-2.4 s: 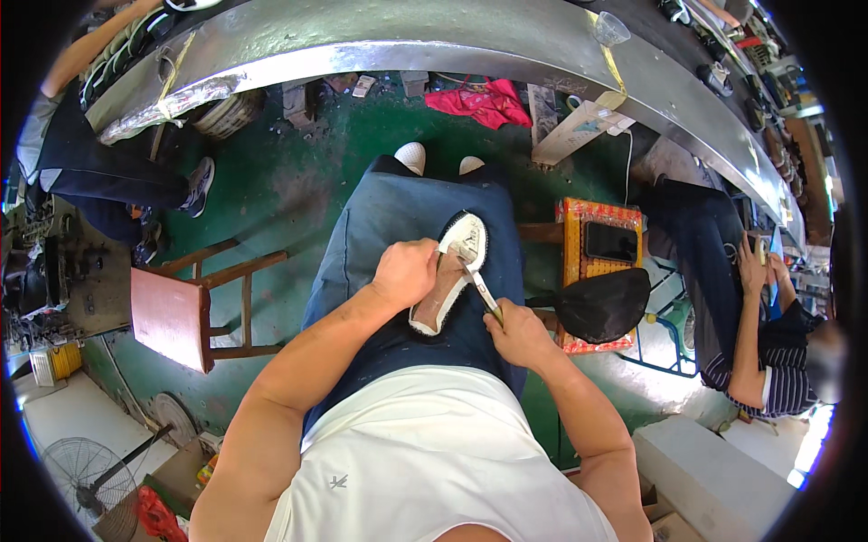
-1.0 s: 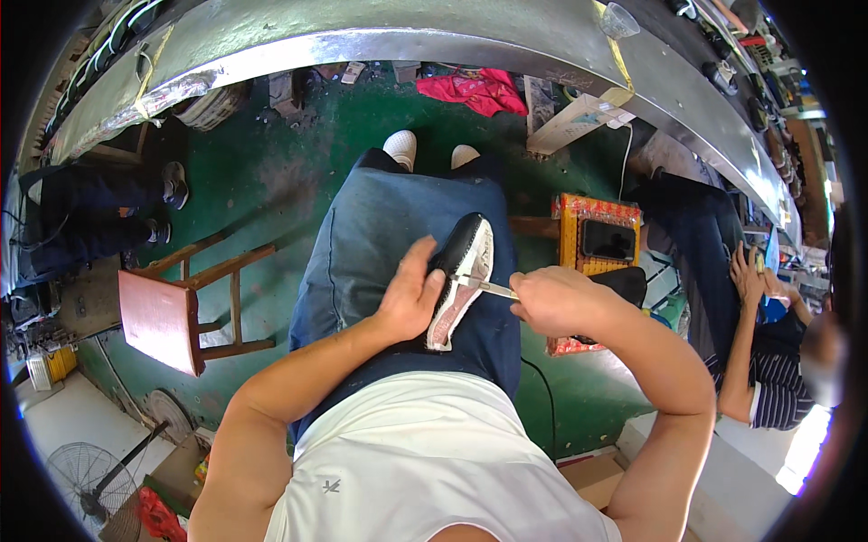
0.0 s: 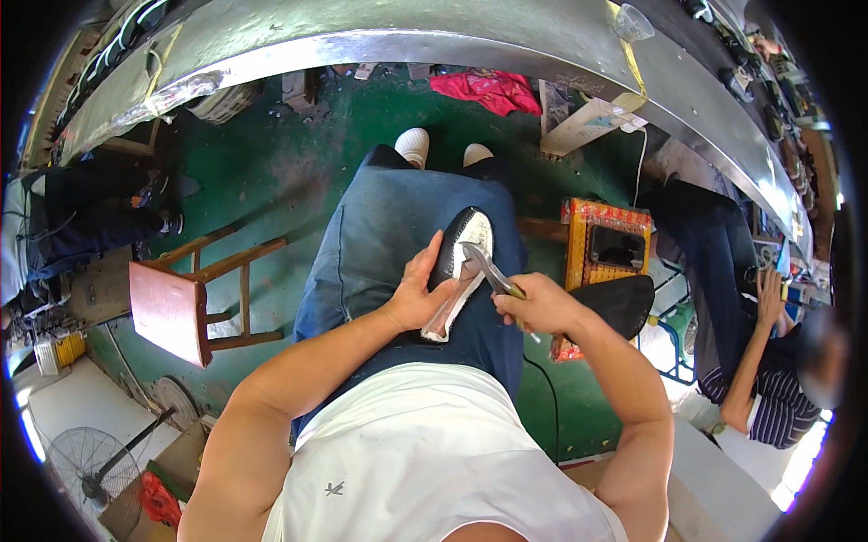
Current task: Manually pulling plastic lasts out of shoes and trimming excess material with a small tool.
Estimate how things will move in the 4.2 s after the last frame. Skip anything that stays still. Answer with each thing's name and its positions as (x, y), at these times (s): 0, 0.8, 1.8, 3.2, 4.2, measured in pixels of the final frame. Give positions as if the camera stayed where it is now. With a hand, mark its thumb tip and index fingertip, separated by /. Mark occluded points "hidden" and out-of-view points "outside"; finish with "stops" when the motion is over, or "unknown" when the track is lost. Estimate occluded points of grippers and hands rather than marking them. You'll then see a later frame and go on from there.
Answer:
metal lasting pliers: (496, 278) (516, 279) (574, 184) (707, 128) (709, 133)
black loafer with pink insole: (458, 274) (461, 270) (430, 251) outside outside
left hand: (452, 288)/(437, 235) (458, 283)/(469, 247) (398, 278)/(408, 235) outside outside
right hand: (498, 301)/(504, 304) (516, 297)/(513, 306) (575, 216)/(584, 210) (706, 134)/(717, 133) (708, 142)/(719, 139)

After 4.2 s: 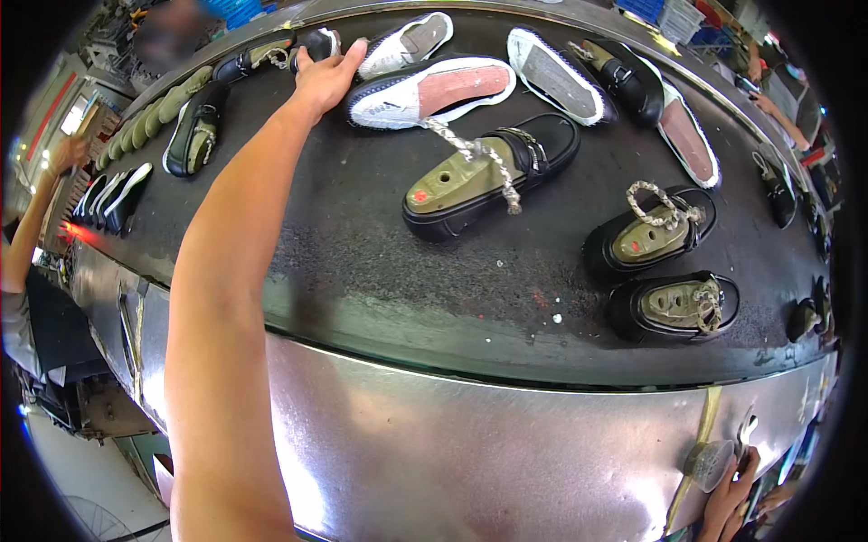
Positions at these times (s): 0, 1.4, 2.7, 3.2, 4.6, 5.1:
metal lasting pliers: (743, 444) outside outside outside outside outside
black loafer with grey insole: (404, 46) (260, 434) outside outside outside outside
second black loafer with pink insole: (316, 49) (196, 337) stops
left hand: (362, 48)/(345, 57) (303, 398)/(276, 328) outside outside outside outside
right hand: (735, 462)/(750, 448) outside outside outside outside outside

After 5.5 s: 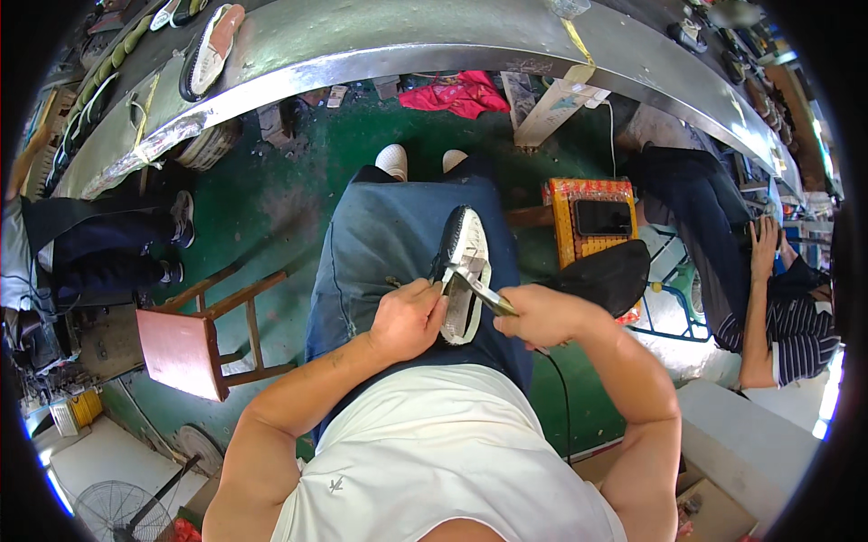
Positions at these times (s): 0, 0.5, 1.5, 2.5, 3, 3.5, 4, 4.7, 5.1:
metal lasting pliers: (488, 295) (461, 287) (489, 237) (515, 263) (507, 267) (482, 298) (463, 308) (467, 297) (462, 291)
black loafer with grey insole: (462, 275) (444, 262) (457, 260) (437, 246) (451, 254) (448, 264) (448, 265) (458, 271) (444, 264)
left hand: (441, 297)/(441, 295) (433, 263)/(421, 234) (447, 268)/(452, 233) (416, 207)/(437, 206) (447, 258)/(424, 231) (445, 310)/(413, 254) (445, 312)/(416, 260) (447, 319)/(418, 268) (403, 258)/(427, 260)
right hand: (494, 325)/(506, 323) (464, 311)/(474, 304) (483, 247)/(492, 266) (520, 266)/(506, 278) (500, 293)/(500, 284) (507, 313)/(494, 278) (489, 323)/(488, 310) (507, 318)/(508, 309) (476, 314)/(486, 304)

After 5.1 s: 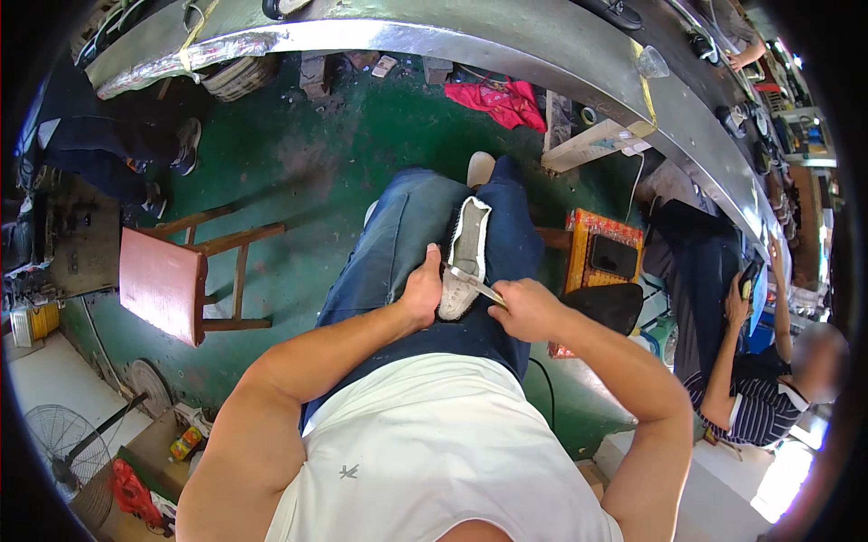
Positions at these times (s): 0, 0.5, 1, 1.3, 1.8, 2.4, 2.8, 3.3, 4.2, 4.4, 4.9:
metal lasting pliers: (483, 289) (502, 269) (514, 271) (509, 231) (496, 258) (520, 284) (513, 267) (523, 253) (517, 268) (525, 274) (483, 238)
black loafer with grey insole: (465, 259) (475, 254) (474, 256) (473, 255) (470, 260) (458, 249) outside outside outside stops
second black loafer with pink insole: (286, 4) (286, 4) (286, 4) (286, 4) (286, 4) (286, 4) (286, 4) (286, 4) (421, 221) (442, 253) (443, 259)
left hand: (431, 243)/(447, 250) (449, 249)/(448, 236) (468, 271)/(473, 240) (469, 271)/(478, 242) (466, 282)/(450, 235) (450, 260)/(441, 223) outside outside (425, 166)/(430, 132) (459, 232)/(456, 189) (462, 233)/(454, 190)
right hand: (492, 314)/(502, 307) (510, 295)/(518, 278) (522, 290)/(528, 294) (513, 250)/(522, 258) (504, 278)/(511, 290) (522, 290)/(512, 306) (521, 271)/(503, 289) (533, 256)/(513, 277) (512, 279)/(503, 284) (507, 300)/(507, 289) (454, 284)/(487, 250)

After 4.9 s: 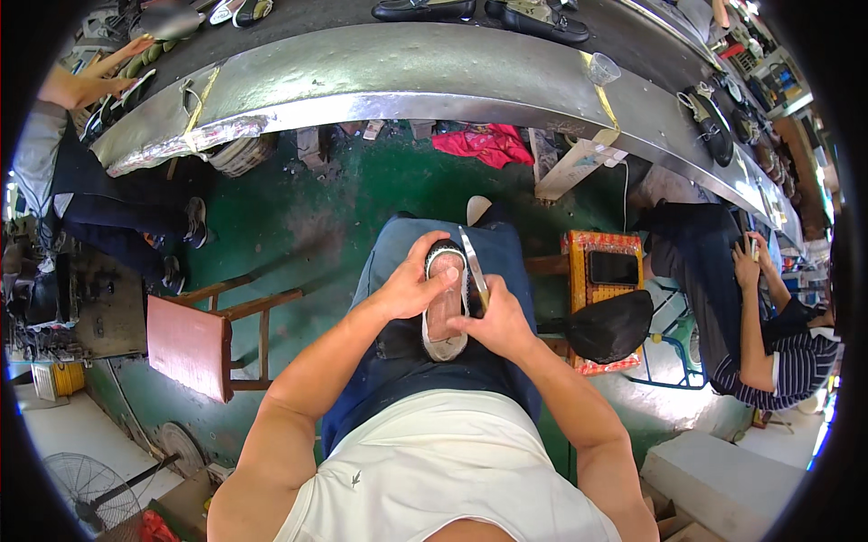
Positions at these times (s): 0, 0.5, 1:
metal lasting pliers: (476, 275) (497, 286) (487, 291)
right hand: (455, 321)/(483, 286) (487, 312)/(489, 306) (480, 311)/(487, 320)

